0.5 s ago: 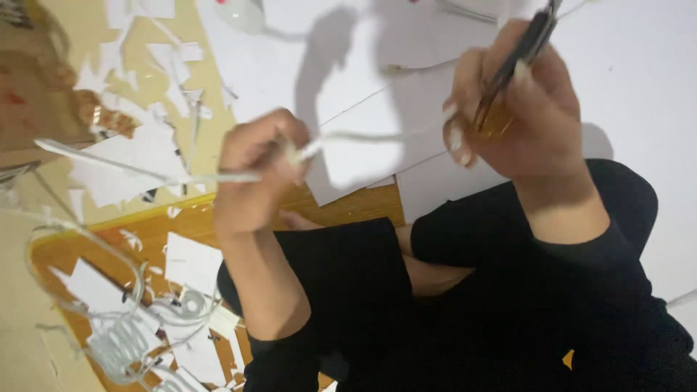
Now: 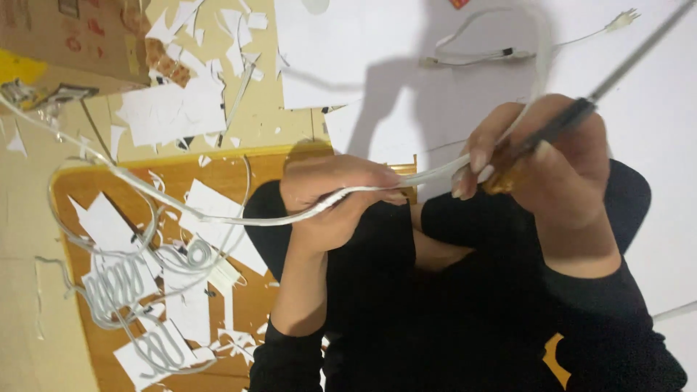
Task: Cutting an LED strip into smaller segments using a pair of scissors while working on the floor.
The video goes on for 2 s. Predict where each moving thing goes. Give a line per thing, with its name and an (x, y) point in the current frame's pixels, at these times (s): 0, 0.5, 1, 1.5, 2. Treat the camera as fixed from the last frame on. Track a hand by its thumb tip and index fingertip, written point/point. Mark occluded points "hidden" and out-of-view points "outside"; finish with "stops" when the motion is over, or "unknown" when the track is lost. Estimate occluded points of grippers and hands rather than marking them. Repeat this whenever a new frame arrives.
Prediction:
white LED strip: (408, 181) (404, 228) (512, 53) (447, 28) outside
scissors with amber handles: (566, 117) outside outside outside outside
left hand: (391, 189)/(386, 178) (320, 232)/(319, 229) (422, 97)/(421, 66) (416, 2)/outside outside
right hand: (546, 142)/(520, 152) outside outside outside outside

